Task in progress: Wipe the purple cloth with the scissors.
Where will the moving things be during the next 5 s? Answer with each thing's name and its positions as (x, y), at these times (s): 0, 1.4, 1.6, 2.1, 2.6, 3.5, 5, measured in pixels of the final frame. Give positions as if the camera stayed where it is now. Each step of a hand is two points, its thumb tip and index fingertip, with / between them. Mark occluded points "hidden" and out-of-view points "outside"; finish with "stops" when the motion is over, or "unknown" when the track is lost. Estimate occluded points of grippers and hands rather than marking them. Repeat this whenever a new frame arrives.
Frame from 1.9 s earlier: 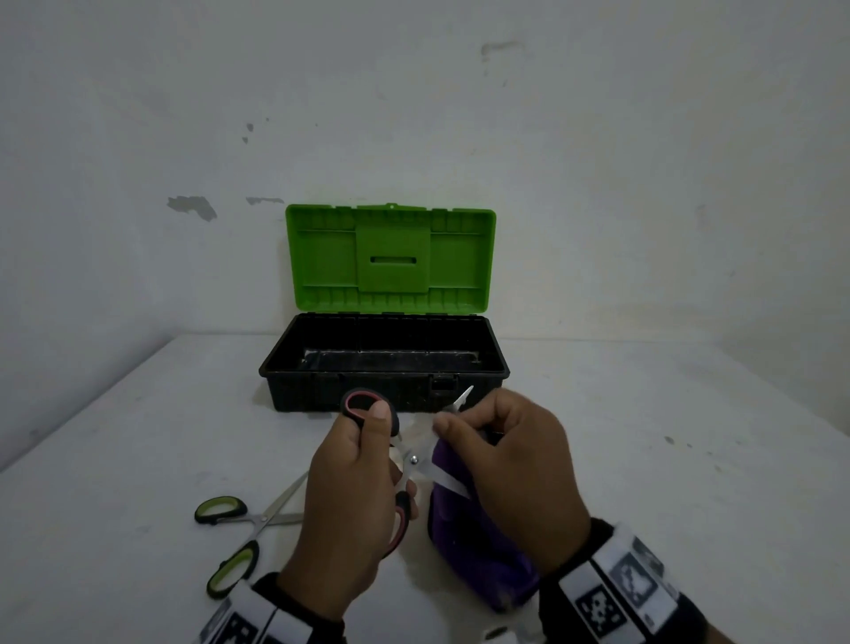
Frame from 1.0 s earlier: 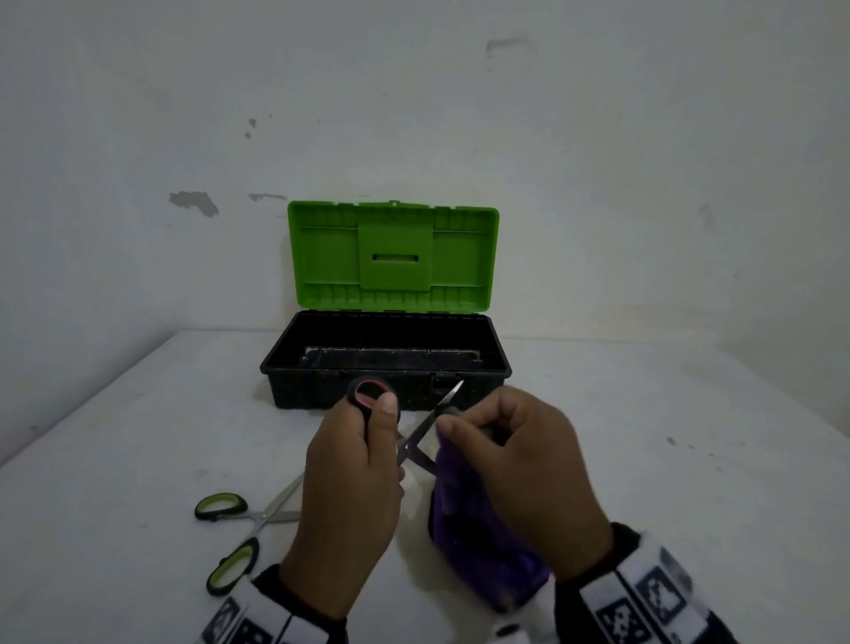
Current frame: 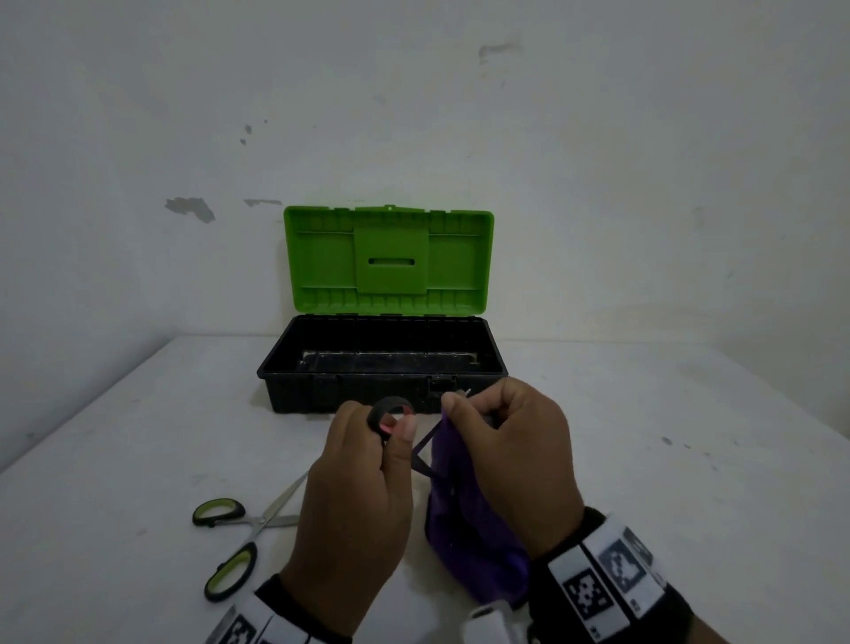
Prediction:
red and black scissors: (413, 454) (401, 453) (407, 455) (406, 471) (405, 503) (419, 481) (420, 449)
purple and grey cloth: (473, 520) (461, 544) (474, 528) (482, 508) (492, 505) (487, 541) (456, 550)
left hand: (407, 421)/(402, 435) (377, 397)/(396, 433) (378, 396)/(399, 425) (380, 408)/(395, 450) (384, 432)/(395, 471) (427, 424)/(421, 464) (396, 394)/(414, 427)
right hand: (445, 397)/(463, 417) (421, 460)/(420, 450) (444, 426)/(447, 421) (467, 413)/(481, 419) (507, 399)/(521, 406) (461, 480)/(455, 465) (456, 454)/(445, 460)

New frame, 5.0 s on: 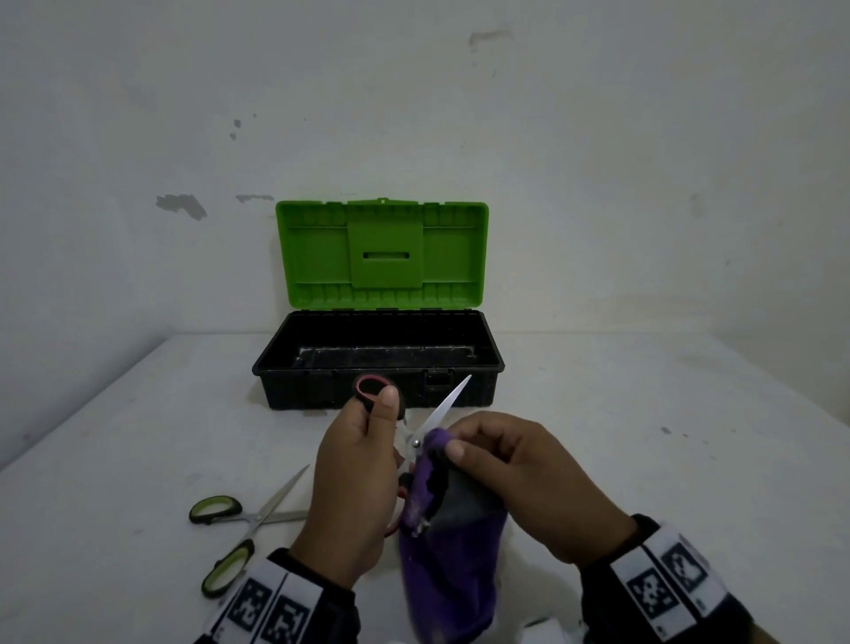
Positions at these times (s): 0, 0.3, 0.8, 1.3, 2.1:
red and black scissors: (414, 444) (419, 446) (420, 445) (420, 443) (385, 397)
purple and grey cloth: (452, 544) (453, 548) (455, 546) (468, 546) (530, 529)
left hand: (389, 389)/(408, 422) (394, 391)/(415, 416) (388, 395)/(408, 428) (381, 388)/(402, 423) (338, 369)/(362, 383)
right hand: (451, 447)/(439, 454) (435, 458)/(427, 457) (434, 449)/(428, 470) (461, 458)/(452, 476) (497, 452)/(490, 439)

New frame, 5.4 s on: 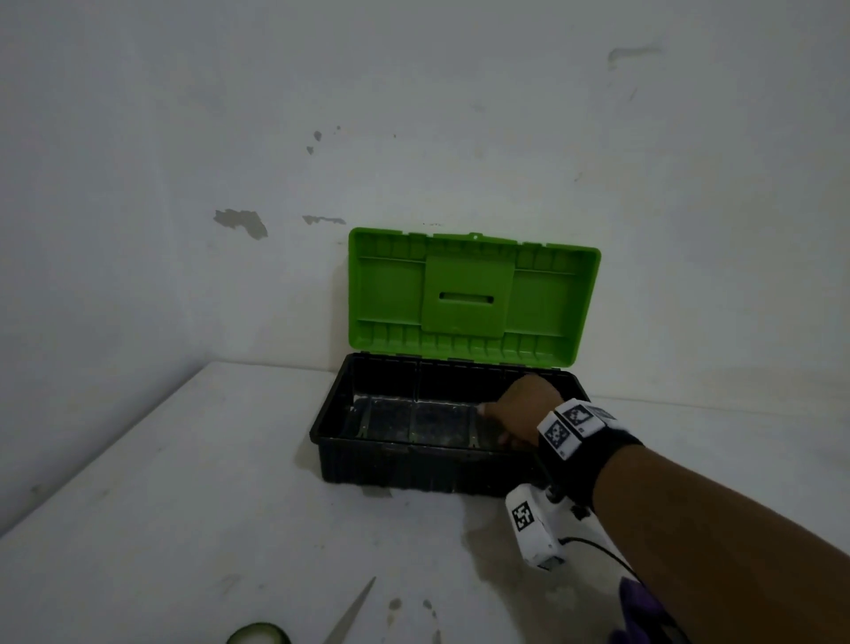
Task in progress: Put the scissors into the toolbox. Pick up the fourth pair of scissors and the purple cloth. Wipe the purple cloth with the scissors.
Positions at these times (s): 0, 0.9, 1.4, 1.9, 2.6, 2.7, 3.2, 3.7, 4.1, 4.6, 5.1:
green and black scissors: (332, 637) (332, 637) hidden hidden outside outside outside (634, 635) outside outside outside
purple and grey cloth: (640, 615) (640, 615) (640, 615) (640, 615) (640, 615) (640, 615) outside outside outside outside outside

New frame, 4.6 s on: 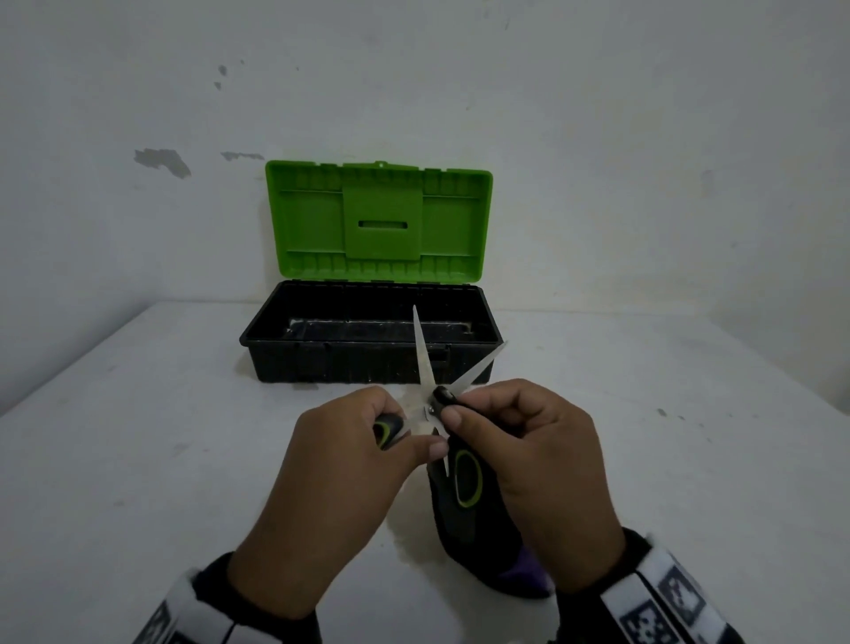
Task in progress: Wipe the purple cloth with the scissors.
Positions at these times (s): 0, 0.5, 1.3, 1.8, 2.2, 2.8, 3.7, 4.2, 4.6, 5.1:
green and black scissors: (429, 408) (432, 415) (434, 421) (438, 423) (434, 424) (426, 419) (433, 407) (440, 424) (436, 428) (437, 432)
purple and grey cloth: (486, 522) (480, 527) (499, 511) (514, 495) (529, 480) (500, 494) (524, 498) (513, 515) (510, 518) (518, 504)
left hand: (455, 436)/(410, 434) (453, 444)/(405, 444) (457, 452)/(404, 447) (462, 457)/(407, 456) (457, 452)/(405, 456) (437, 455)/(396, 458) (455, 439)/(410, 442) (464, 451)/(427, 468) (458, 463)/(424, 476) (458, 470)/(417, 482)
right hand: (450, 417)/(457, 407) (447, 410)/(447, 420) (471, 385)/(479, 413) (499, 363)/(508, 399) (528, 339)/(536, 379) (482, 358)/(492, 403) (510, 384)/(514, 401) (476, 390)/(487, 409) (474, 394)/(486, 414) (501, 375)/(515, 402)

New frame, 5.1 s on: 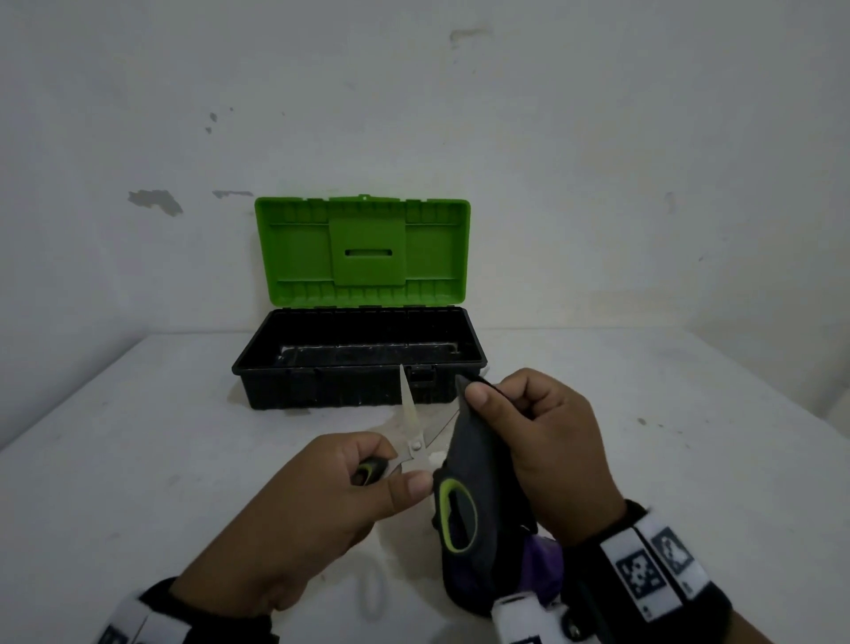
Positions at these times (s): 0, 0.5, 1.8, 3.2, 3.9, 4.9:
green and black scissors: (416, 447) (408, 448) (404, 439) (406, 443) (390, 427) (400, 434)
purple and grey cloth: (491, 511) (489, 515) (482, 512) (505, 489) (455, 523) (471, 511)
left hand: (434, 482)/(399, 496) (431, 480)/(389, 500) (433, 461)/(385, 471) (348, 386)/(385, 415) (347, 379)/(369, 395) (350, 381)/(373, 405)
right hand: (472, 392)/(486, 417) (463, 399)/(477, 424) (453, 381)/(467, 411) (477, 384)/(483, 390) (412, 445)/(415, 429) (439, 398)/(461, 411)

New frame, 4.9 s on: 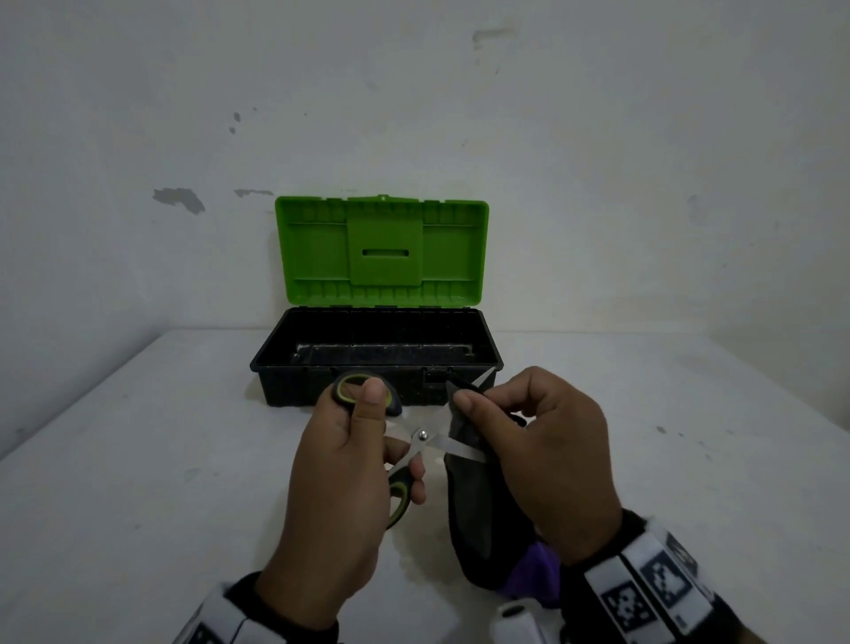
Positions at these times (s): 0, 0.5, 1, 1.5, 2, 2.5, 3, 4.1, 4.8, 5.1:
green and black scissors: (421, 436) (416, 436) (412, 439) (407, 432) (422, 418) (421, 427) (421, 436) (407, 439) (432, 444) (428, 451)
purple and grey cloth: (491, 515) (482, 521) (483, 519) (499, 507) (473, 521) (469, 517) (474, 510) (506, 500) (486, 529) (485, 533)
left hand: (372, 381)/(394, 405) (369, 382)/(391, 404) (364, 383)/(389, 413) (383, 400)/(395, 404) (432, 426)/(419, 414) (430, 437)/(415, 429) (431, 448)/(412, 436) (348, 377)/(380, 405) (387, 386)/(413, 421) (384, 388)/(411, 413)
right hand: (460, 400)/(482, 414) (448, 411)/(469, 425) (458, 397)/(477, 418) (464, 401)/(488, 414) (437, 399)/(457, 419) (443, 395)/(464, 416) (455, 386)/(475, 414) (518, 392)/(532, 397) (450, 441)/(465, 442) (450, 447)/(460, 450)

